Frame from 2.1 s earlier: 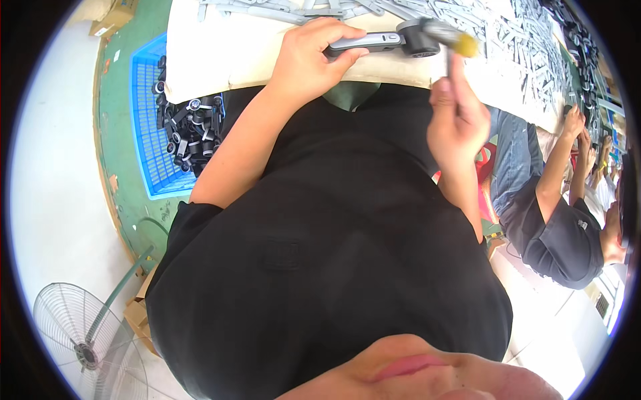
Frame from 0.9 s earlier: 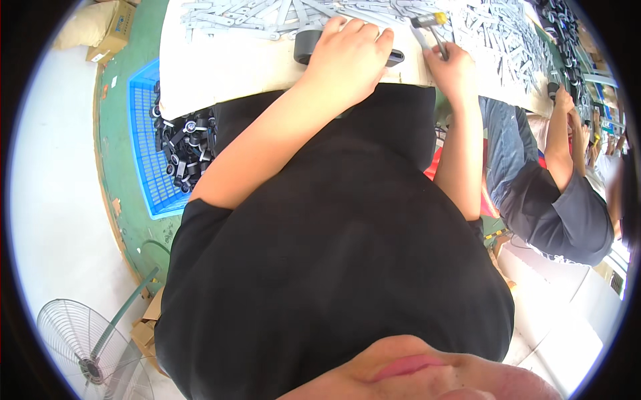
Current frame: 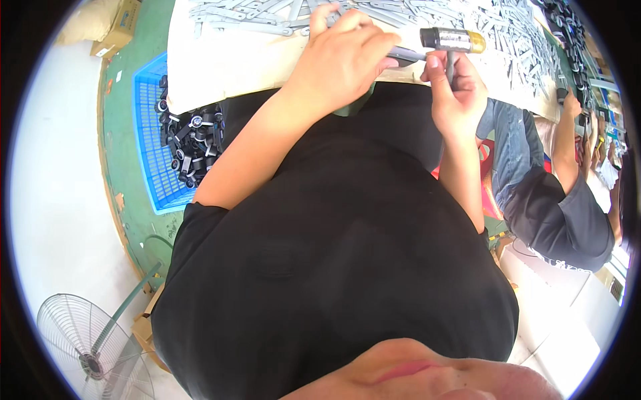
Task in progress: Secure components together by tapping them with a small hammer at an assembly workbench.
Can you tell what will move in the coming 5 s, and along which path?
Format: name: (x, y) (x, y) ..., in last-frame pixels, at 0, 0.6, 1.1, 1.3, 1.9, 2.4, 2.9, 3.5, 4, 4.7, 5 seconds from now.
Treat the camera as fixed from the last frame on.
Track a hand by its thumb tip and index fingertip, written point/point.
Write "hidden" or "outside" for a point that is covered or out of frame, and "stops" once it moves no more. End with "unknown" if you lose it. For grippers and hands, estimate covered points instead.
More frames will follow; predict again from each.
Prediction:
small hammer with yellow and black head: (451, 60) (438, 41) (428, 41) (420, 43) (417, 47) (479, 78) (429, 67) (466, 79) (457, 56) (395, 52) (475, 61)
black handheld fan body with round head: (369, 54) (367, 50) (367, 54) (369, 53) (359, 52) (361, 52) (361, 51) (390, 51) (387, 50) stops
grey plastic cover strip: (403, 53) (387, 48) (386, 51) (390, 52) (399, 55) (401, 56) (401, 54) (381, 55) (370, 44) (357, 47) (373, 45)
left hand: (389, 64)/(391, 43) (372, 59)/(370, 29) (376, 60)/(365, 48) (377, 56)/(369, 50) (393, 66)/(390, 57) (394, 63)/(394, 56) (386, 61)/(393, 55) (364, 76)/(373, 71) (368, 53)/(366, 19) (366, 58)/(356, 23) (367, 56)/(364, 45)
right hand: (430, 57)/(426, 57) (417, 50)/(412, 55) (412, 50)/(410, 51) (410, 52)/(405, 49) (408, 53)/(404, 49) (468, 93)/(477, 68) (439, 96)/(434, 68) (456, 96)/(466, 71) (454, 79)/(456, 46) (415, 82)/(397, 51) (461, 82)/(474, 52)

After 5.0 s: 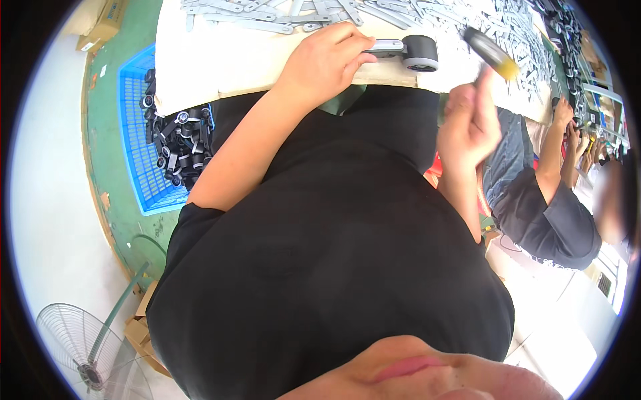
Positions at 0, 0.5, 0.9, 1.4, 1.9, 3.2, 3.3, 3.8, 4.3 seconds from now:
small hammer with yellow and black head: (484, 72) (426, 48) (414, 45) (464, 44) (457, 44) (407, 5) (408, 4) (446, 22) (432, 22)
black handheld fan body with round head: (388, 50) (385, 50) (379, 49) (363, 3) hidden hidden hidden hidden hidden
black handheld fan body with round head: hidden hidden hidden outside outside (362, 52) stops
grey plastic cover strip: (379, 45) (377, 44) (365, 44) (353, 20) hidden hidden hidden hidden hidden
grey plastic cover strip: hidden hidden hidden hidden hidden hidden hidden (420, 11) (404, 22)
left hand: (371, 56)/(369, 45) (368, 56)/(367, 45) (371, 58)/(356, 21) outside/(338, 10) unknown
right hand: (468, 91)/(484, 63) (437, 74)/(437, 46) (425, 72)/(421, 46) (457, 56)/(457, 37) (450, 56)/(453, 35) (405, 18)/(408, 9) (403, 18)/(406, 11) (426, 26)/(422, 24) (421, 30)/(416, 26)

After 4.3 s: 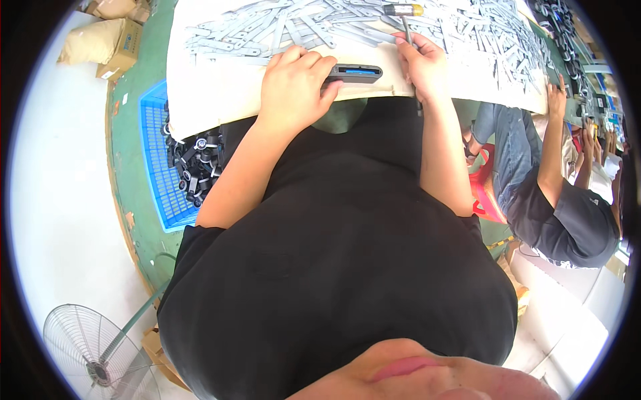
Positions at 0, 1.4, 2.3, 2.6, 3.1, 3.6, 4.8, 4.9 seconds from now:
small hammer with yellow and black head: (407, 30) (419, 53) (404, 47) (397, 47) (379, 51) (395, 56) (434, 82) (431, 82)
black handheld fan body with round head: (333, 73) (353, 75) (329, 74) (337, 72) (331, 74) (334, 73) (350, 71) (350, 75)
grey plastic cover strip: (381, 35) (367, 57) (354, 64) (358, 63) (364, 65) (371, 67) (367, 93) (351, 76)
left hand: (335, 83)/(332, 64) (346, 62)/(346, 58) (341, 73)/(331, 56) (344, 74)/(335, 63) (362, 80)/(357, 66) (360, 77)/(357, 74) (364, 96)/(376, 89) (340, 94)/(356, 89)
right hand: (397, 40)/(393, 37) (366, 75)/(368, 56) (378, 59)/(376, 65) (377, 60)/(380, 57) (370, 64)/(374, 63) (401, 75)/(396, 50) (425, 98)/(432, 76) (422, 99)/(429, 76)

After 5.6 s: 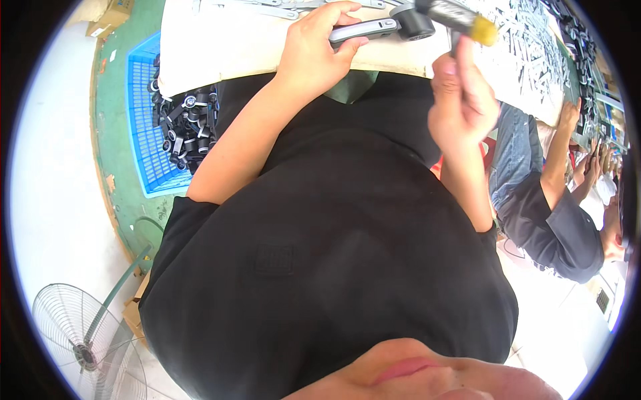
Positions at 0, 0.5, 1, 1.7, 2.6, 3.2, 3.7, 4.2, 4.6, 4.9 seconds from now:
small hammer with yellow and black head: (456, 40) (413, 31) (494, 42) (428, 29) (480, 35) (495, 45) (464, 34) (461, 47) (459, 47) (449, 30)
black handheld fan body with round head: (382, 29) (380, 32) (384, 29) (384, 29) (364, 23) (375, 41) (363, 37) stops
grey plastic cover strip: (363, 29) (364, 30) (376, 27) (377, 27) hidden hidden hidden hidden hidden hidden
grey plastic cover strip: hidden hidden hidden hidden (455, 27) (478, 30) (450, 37) (447, 49) (439, 53) (397, 31)
left hand: (360, 39)/(354, 7) (366, 41)/(360, 23) (366, 40)/(366, 31) (367, 42)/(367, 32) (364, 25)/outside (379, 50)/(384, 25) (388, 50)/(396, 43) (384, 54)/(394, 47) (390, 52)/(400, 28) (375, 48)/(378, 13)
right hand: (443, 62)/(451, 32) (423, 58)/(416, 33) (471, 59)/(480, 38) (428, 49)/(429, 20) (460, 35)/(467, 45) (472, 39)/(470, 44) (446, 36)/(444, 41) (443, 48)/(438, 51) (439, 48)/(430, 50) (428, 34)/(427, 37)

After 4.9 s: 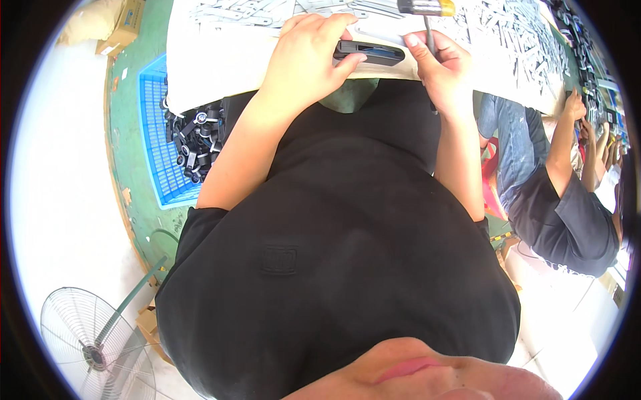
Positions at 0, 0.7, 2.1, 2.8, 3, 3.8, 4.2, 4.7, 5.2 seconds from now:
small hammer with yellow and black head: (429, 30) (404, 31) (466, 68) (408, 61) (452, 66) (428, 58) (394, 44) (464, 44) (423, 44)
black handheld fan body with round head: (349, 50) (349, 55) (349, 51) (347, 51) (348, 54) (380, 39) (382, 43) (386, 42) (380, 47)
grey plastic cover strip: (379, 38) (369, 48) (388, 50) (383, 51) (391, 58) (364, 38) (359, 42) (377, 38) (375, 42)
left hand: (358, 57)/(354, 23) (360, 61)/(348, 48) (368, 60)/(367, 53) (371, 60)/(368, 52) (372, 62)/(371, 53) (362, 53)/(354, 28) (366, 55)/(358, 28) (364, 53)/(365, 38) (364, 56)/(364, 45)
right hand: (408, 37)/(408, 40) (386, 46)/(393, 48) (458, 88)/(465, 64) (430, 82)/(426, 62) (446, 82)/(450, 61) (436, 80)/(436, 50) (416, 77)/(399, 55) (454, 68)/(460, 39) (432, 69)/(425, 41)

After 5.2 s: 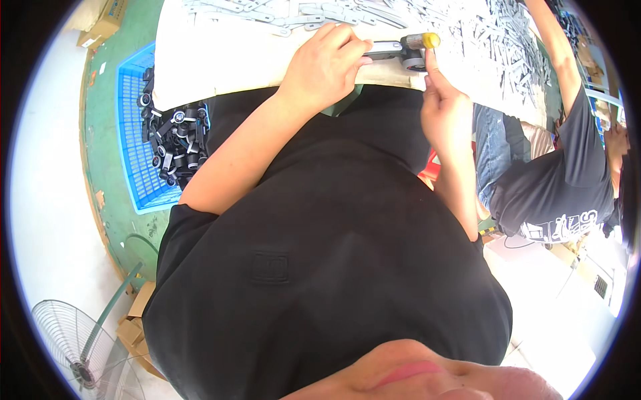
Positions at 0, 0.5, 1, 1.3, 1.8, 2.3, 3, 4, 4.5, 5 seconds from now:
small hammer with yellow and black head: (424, 52) (461, 51) (438, 48) (434, 54) (443, 44) (285, 27) (284, 31) (283, 34) (284, 34) (277, 31)
black handheld fan body with round head: (383, 51) (383, 48) outside hidden hidden hidden hidden hidden hidden hidden
grey plastic cover strip: (379, 46) (375, 47) outside hidden hidden hidden hidden hidden hidden hidden
left hand: (366, 59)/(368, 47) (359, 64)/(363, 42) outside unknown
right hand: (430, 75)/(427, 50) (459, 69)/(452, 47) (429, 64)/(439, 40) (427, 68)/(436, 44) (426, 52)/(422, 49) (283, 47)/(285, 50) (280, 54)/(287, 55) (280, 60)/(283, 58) (280, 60)/(284, 60) (269, 57)/(282, 58)

